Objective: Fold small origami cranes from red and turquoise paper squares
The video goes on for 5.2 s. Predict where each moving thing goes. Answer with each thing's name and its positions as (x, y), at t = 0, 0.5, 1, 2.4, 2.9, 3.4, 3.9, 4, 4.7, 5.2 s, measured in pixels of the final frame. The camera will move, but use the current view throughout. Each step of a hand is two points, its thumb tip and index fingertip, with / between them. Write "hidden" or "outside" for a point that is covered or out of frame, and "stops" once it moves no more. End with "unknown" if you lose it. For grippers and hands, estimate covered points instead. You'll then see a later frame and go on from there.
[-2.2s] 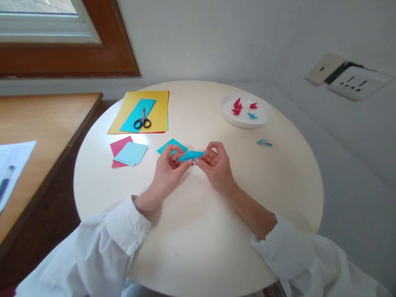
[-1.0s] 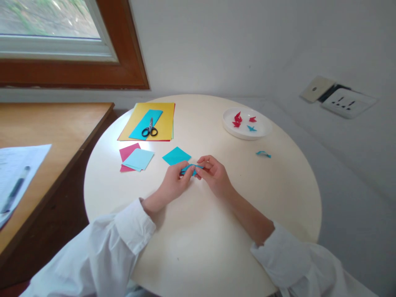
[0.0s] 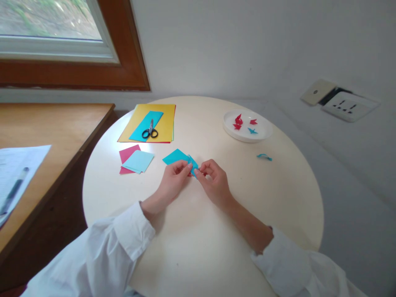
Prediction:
partly folded turquoise origami paper: (193, 166) (196, 172) (195, 172) (197, 174) (197, 176) (197, 173) (196, 172) (196, 172) (196, 172) (195, 168)
left hand: (195, 164)/(190, 173) (200, 167)/(194, 178) (200, 169)/(196, 177) (199, 175)/(193, 185) (203, 181)/(204, 187) (204, 178)/(205, 182) (203, 175)/(201, 182) (203, 174)/(200, 182) (198, 172)/(195, 182) (192, 168)/(188, 176)
right hand: (196, 170)/(202, 172) (197, 169)/(201, 167) (198, 173)/(197, 171) (193, 177)/(199, 178) (195, 178)/(201, 180) (199, 176)/(202, 175) (199, 173)/(202, 174) (199, 173)/(202, 175) (197, 174)/(199, 176) (195, 170)/(202, 167)

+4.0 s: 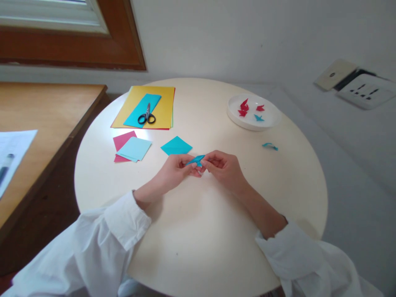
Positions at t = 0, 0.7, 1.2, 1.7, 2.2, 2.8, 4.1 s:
left hand: (205, 163)/(202, 172) (199, 161)/(195, 172) (192, 157)/(189, 165) (191, 157)/(188, 165) (193, 156)/(189, 166) (194, 156)/(189, 167) (195, 154)/(195, 164)
right hand: (201, 162)/(203, 164) (198, 163)/(200, 165) (196, 159)/(204, 156) (194, 157)/(199, 163) (211, 144)/(204, 162) (207, 148)/(204, 163) (196, 157)/(195, 156)

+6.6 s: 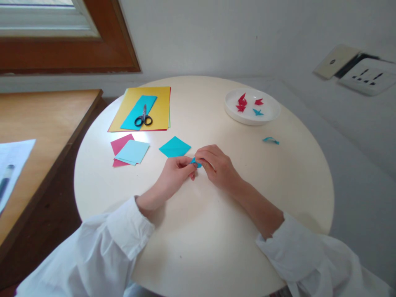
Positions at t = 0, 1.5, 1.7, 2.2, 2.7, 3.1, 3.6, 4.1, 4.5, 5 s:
partly folded turquoise origami paper: (196, 163) (196, 166) (195, 159) (199, 155) (200, 166) (196, 154) (196, 153) stops
left hand: (194, 169)/(195, 175) (201, 160)/(201, 168) (198, 156)/(195, 166) (198, 159)/(197, 164) (199, 166)/(198, 162) (194, 158)/(191, 157) (194, 155)/(192, 158) stops
right hand: (198, 158)/(195, 164) (199, 159)/(194, 165) (202, 153)/(201, 148) (199, 151)/(200, 156) (197, 161)/(201, 158) (198, 155)/(200, 150) (195, 159)/(194, 157) (196, 156)/(196, 158) stops

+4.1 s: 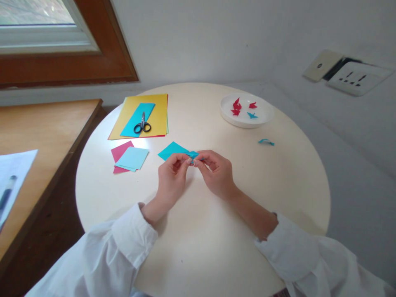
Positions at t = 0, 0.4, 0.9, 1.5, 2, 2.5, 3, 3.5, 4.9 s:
partly folded turquoise origami paper: (193, 156) (193, 156) (194, 155) (193, 156) (193, 156) (192, 157) (190, 162) (189, 164) (194, 159)
left hand: (191, 159)/(190, 161) (191, 158)/(191, 161) (191, 159)/(191, 161) (191, 159)/(190, 162) (193, 158)/(180, 161) (193, 156)/(177, 151) (190, 156)/(187, 165) (191, 158)/(188, 167) (195, 157)/(191, 159)
right hand: (194, 161)/(194, 162) (195, 161)/(195, 163) (193, 161)/(195, 164) (192, 161)/(196, 164) (192, 158)/(202, 157) (195, 158)/(202, 153) (190, 164)/(192, 153) (190, 159)/(194, 166) (200, 159)/(195, 158)

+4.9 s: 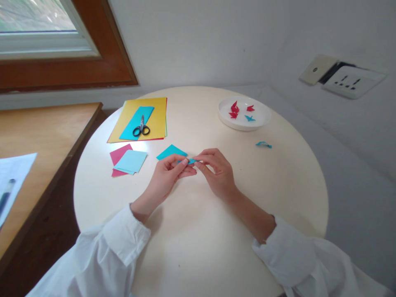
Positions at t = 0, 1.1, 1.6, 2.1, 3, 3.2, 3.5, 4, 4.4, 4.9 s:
left hand: (192, 160)/(188, 162) (192, 165)/(190, 166) (192, 165)/(189, 165) (190, 163)/(188, 164) (190, 162)/(188, 164) (190, 162)/(188, 164) (190, 162)/(187, 164) (191, 162)/(182, 164) (192, 162)/(174, 160) (191, 161)/(184, 154)
right hand: (197, 162)/(192, 161) (192, 164)/(192, 166) (192, 164)/(192, 165) (189, 164)/(192, 164) (191, 163)/(192, 164) (191, 163)/(193, 164) (191, 163)/(193, 165) (190, 163)/(194, 165) (190, 162)/(202, 159) (192, 159)/(204, 158)

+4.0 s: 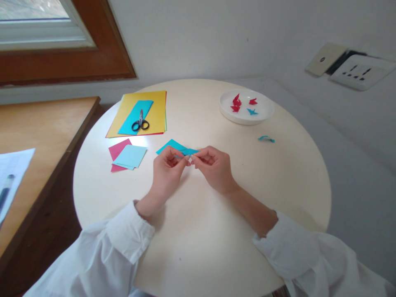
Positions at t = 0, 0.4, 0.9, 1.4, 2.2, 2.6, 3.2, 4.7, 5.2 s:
partly folded turquoise origami paper: (191, 153) (190, 154) (190, 150) (187, 154) (189, 154) (188, 153) (188, 150) (189, 162) (191, 155)
left hand: (192, 157)/(183, 159) (193, 157)/(174, 155) (192, 156)/(185, 149) (192, 154)/(191, 160) (191, 155)/(192, 166) (186, 151)/(193, 162) (192, 155)/(188, 166) (190, 160)/(191, 153) (194, 157)/(190, 154)
right hand: (191, 158)/(195, 160) (191, 156)/(203, 154) (193, 154)/(205, 153) (188, 158)/(201, 154) (192, 156)/(195, 156) (194, 155)/(196, 156) (187, 158)/(193, 163) (189, 163)/(189, 162) (193, 156)/(196, 157)

